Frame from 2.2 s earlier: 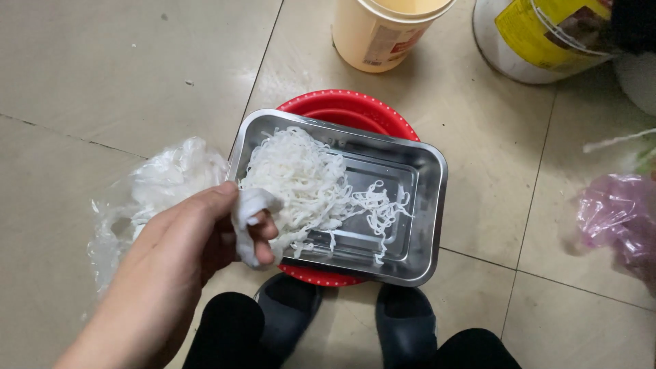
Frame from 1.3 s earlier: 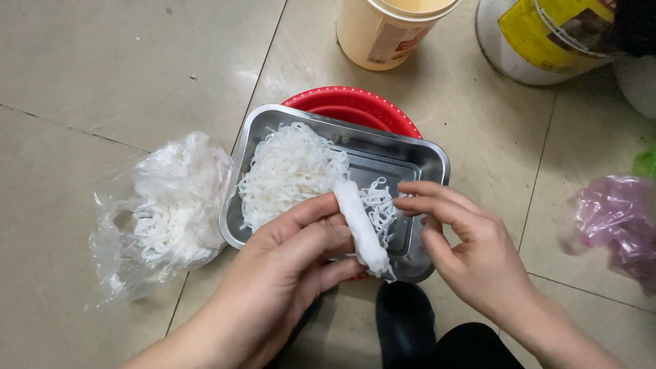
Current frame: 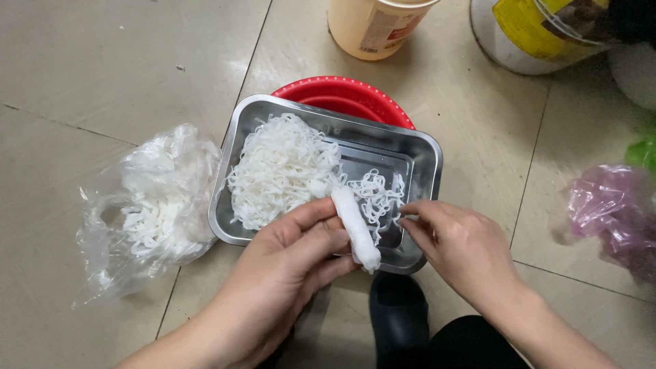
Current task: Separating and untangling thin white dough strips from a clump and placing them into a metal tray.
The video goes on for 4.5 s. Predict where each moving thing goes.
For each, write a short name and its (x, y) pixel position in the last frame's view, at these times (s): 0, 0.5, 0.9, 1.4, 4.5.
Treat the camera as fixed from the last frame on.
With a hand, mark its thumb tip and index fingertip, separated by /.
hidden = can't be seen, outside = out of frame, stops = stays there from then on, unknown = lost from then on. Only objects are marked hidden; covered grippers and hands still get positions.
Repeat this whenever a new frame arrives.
thick bundle of white dough strips: (355, 227) (358, 235) (357, 240) (348, 233) hidden
left hand: (338, 235)/(357, 207) (350, 253)/(360, 222) (352, 255)/(362, 235) (321, 243)/(330, 259) (397, 158)/(394, 158)
right hand: (408, 225)/(409, 213) (388, 252)/(372, 244) (385, 261)/(376, 261) (445, 231)/(420, 233) (633, 194)/(601, 205)

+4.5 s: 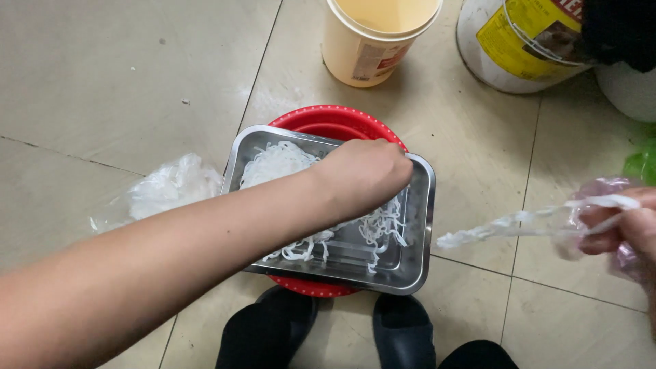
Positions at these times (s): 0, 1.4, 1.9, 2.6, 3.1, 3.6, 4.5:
thin white dough strip: (533, 220) (408, 243) (410, 253) (384, 246) (365, 219) (305, 185) (475, 220)
left hand: (386, 180)/(384, 179) (392, 248)/(406, 252) (402, 275)/(402, 271) (341, 230)/(359, 241) (206, 167)/(223, 180) (39, 124)/(50, 136) (3, 183)/(10, 128)
right hand: (622, 206)/(593, 217) (419, 257)/(407, 245) (419, 264)/(411, 265) (426, 265)/(416, 273) (499, 249)/(497, 256) (515, 235)/(520, 238) (538, 226)/(542, 231)

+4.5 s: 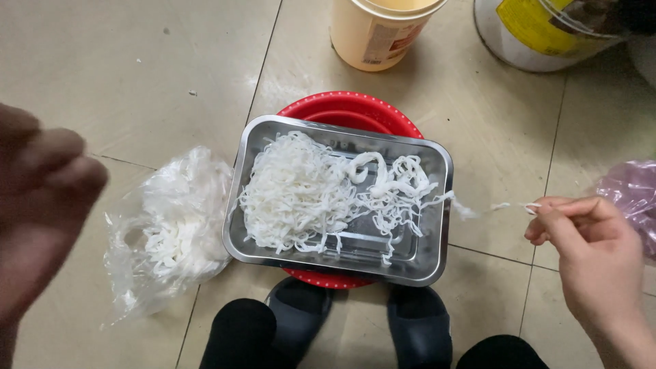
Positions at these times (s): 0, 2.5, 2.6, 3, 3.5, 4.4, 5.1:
thick bundle of white dough strips: (390, 177) (390, 177) (390, 177) (390, 177) (390, 177) (412, 169) (434, 217)
thin white dough strip: (482, 208) (450, 222) (403, 243) (390, 253) (388, 220) hidden hidden
left hand: outside (338, 237)/(347, 232) (336, 243)/(345, 235) (339, 257)/(356, 227) (343, 241)/(342, 234) (354, 246)/(361, 233) (392, 249)/(376, 223)

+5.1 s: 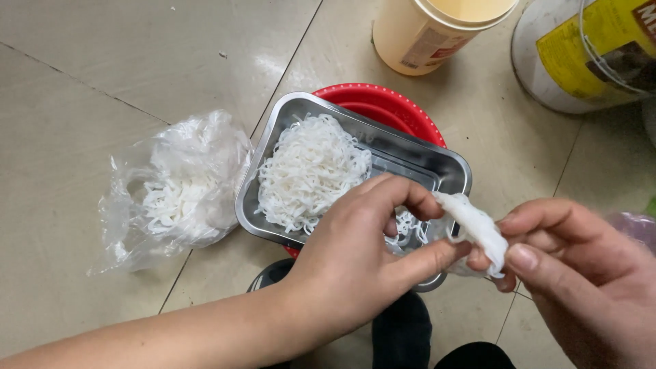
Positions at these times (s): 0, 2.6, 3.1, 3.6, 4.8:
thick bundle of white dough strips: (476, 228) hidden hidden (538, 237) (438, 215)
left hand: (452, 252)/(429, 223) (267, 117)/(261, 121) (362, 231)/(359, 224) (353, 213)/(355, 188) (440, 246)/(430, 237)

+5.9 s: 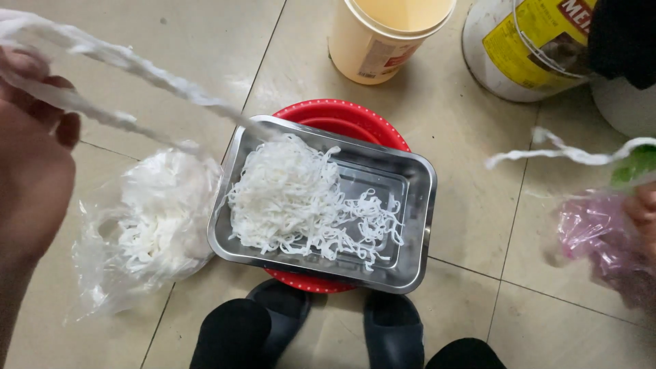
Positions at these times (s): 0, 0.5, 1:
thick bundle of white dough strips: (92, 67) (107, 146) (355, 220)
thin white dough strip: hidden (519, 193) (422, 203)
left hand: outside/(29, 70) (101, 90)/(113, 116) (401, 238)/(401, 227)

